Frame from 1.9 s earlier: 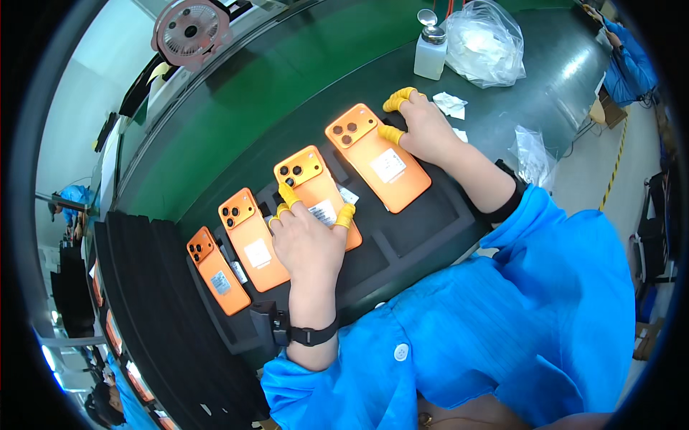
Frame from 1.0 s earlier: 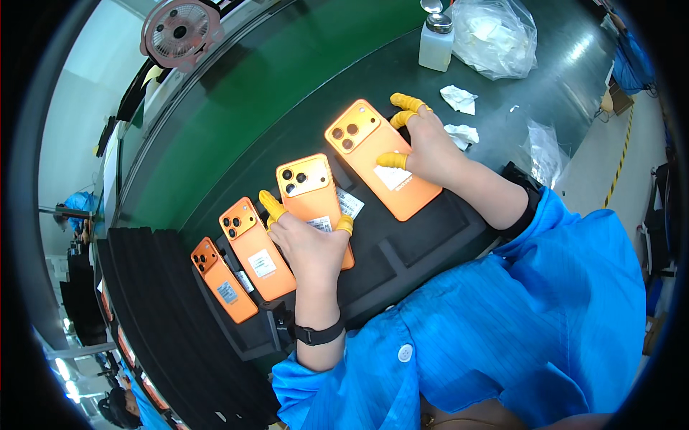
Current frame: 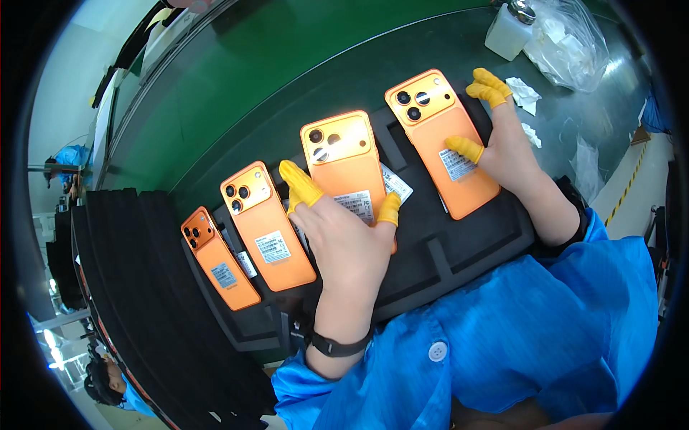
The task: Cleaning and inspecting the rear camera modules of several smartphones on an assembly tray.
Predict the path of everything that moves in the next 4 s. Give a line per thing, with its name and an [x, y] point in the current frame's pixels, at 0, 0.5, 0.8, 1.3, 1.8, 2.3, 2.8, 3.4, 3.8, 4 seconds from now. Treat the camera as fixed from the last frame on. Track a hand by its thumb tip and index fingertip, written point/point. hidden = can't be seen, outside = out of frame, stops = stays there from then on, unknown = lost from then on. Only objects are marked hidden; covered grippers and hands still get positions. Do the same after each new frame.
black foam tray: [353, 224] [353, 224] [353, 224] [353, 224] [344, 226] [342, 231] [346, 233] [355, 228] stops
left hand: [383, 206]/[296, 178] [399, 268]/[325, 217] [400, 264]/[317, 220] [402, 262]/[320, 212] [370, 318]/[330, 302] [367, 323]/[326, 309] [368, 326]/[326, 310] [355, 317]/[327, 302] [356, 286]/[326, 259] [356, 259]/[325, 225]

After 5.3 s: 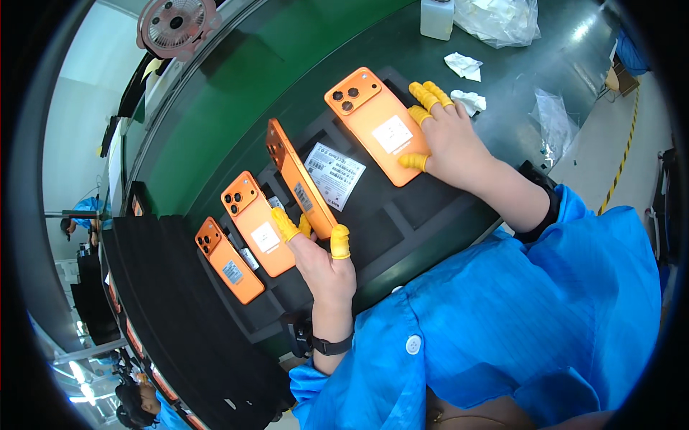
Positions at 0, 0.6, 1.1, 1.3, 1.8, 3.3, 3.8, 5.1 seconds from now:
orange smartphone: [300, 181] [297, 180] [298, 179] [299, 179] [313, 179] [306, 214] [309, 188] [305, 173]
orange smartphone: [379, 126] [350, 141] [350, 140] [355, 137] [368, 126] [404, 143] [389, 121] [388, 178]
left hand: [329, 226]/[300, 217] [322, 229]/[285, 211] [325, 229]/[285, 211] [327, 227]/[286, 211] [357, 221]/[294, 208] [307, 233]/[290, 223] [307, 217]/[296, 209] [379, 199]/[332, 167]
right hand: [407, 156]/[421, 122] [383, 187]/[368, 142] [385, 184]/[366, 139] [388, 178]/[371, 134] [394, 157]/[394, 114] [413, 170]/[425, 111] [403, 150]/[415, 97] [410, 192]/[423, 157]

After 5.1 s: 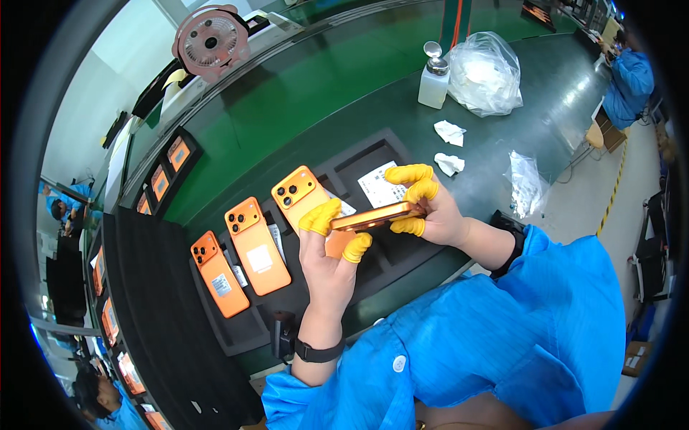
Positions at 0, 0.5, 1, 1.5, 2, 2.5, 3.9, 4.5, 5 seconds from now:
orange smartphone: [257, 246] [257, 246] [257, 246] [257, 246] [257, 246] [257, 246] [253, 250] [244, 254] [236, 260]
orange smartphone: [376, 217] [374, 199] [379, 172] [370, 178] stops
crumpled white wipe: [449, 164] [449, 164] [449, 164] [448, 165] [446, 166] [441, 127] [442, 164] stops
left hand: [366, 233]/[332, 202] [373, 220]/[347, 204] [370, 200]/[357, 199] [348, 190]/[326, 179] [375, 227]/[347, 194] [367, 220]/[346, 190] [253, 292]/[226, 298] [249, 293]/[210, 296] [245, 296]/[219, 305]
right hand: [393, 231]/[406, 202] [394, 219]/[398, 185] [390, 183]/[393, 147] [401, 146]/[409, 111] [452, 166]/[452, 158] [453, 120]/[455, 114] [276, 269]/[296, 242] [267, 277]/[287, 248] [250, 291]/[272, 266]

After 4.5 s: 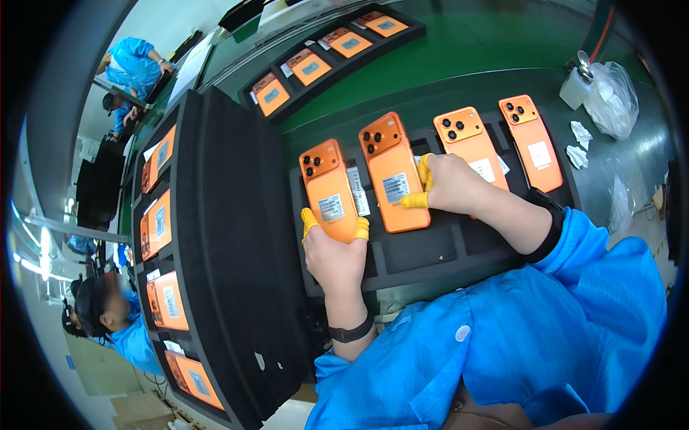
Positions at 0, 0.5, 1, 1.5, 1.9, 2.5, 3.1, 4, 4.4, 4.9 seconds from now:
orange smartphone: [394, 173] [389, 176] [385, 179] [387, 178] [389, 179] [387, 179] [373, 186] [379, 181] [377, 185] [374, 185]
crumpled white wipe: [577, 157] [577, 157] [577, 157] [577, 157] [577, 157] [577, 157] [582, 63] [392, 128] [382, 128] [380, 139]
left hand: [362, 222]/[308, 216] [355, 225]/[317, 228] [353, 226]/[313, 227] [354, 227]/[317, 230] [376, 226]/[322, 210] [407, 222]/[362, 211] [393, 226]/[347, 209] [404, 224]/[360, 203] stops
right hand: [404, 208]/[429, 184] [386, 219]/[412, 197] [384, 195]/[402, 192] [400, 196]/[414, 191] [401, 197]/[415, 192] [515, 149]/[512, 130] [580, 64]/[584, 56] [404, 128]/[396, 118] [389, 122]/[380, 119] [388, 134]/[379, 128]

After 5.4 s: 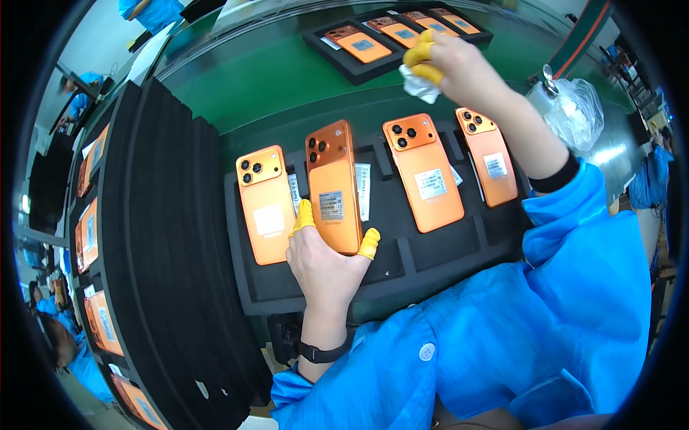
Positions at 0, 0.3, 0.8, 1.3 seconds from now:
orange smartphone: [334, 188] [333, 190] [333, 182] [319, 189]
crumpled white wipe: [420, 85] [515, 119] [525, 146] hidden
left hand: [370, 235]/[307, 210] [369, 241]/[312, 214] [362, 231]/[306, 201] [350, 232]/[288, 200]
right hand: [418, 70]/[414, 59] [520, 108]/[519, 98] [530, 147]/[531, 143] [504, 143]/[504, 138]

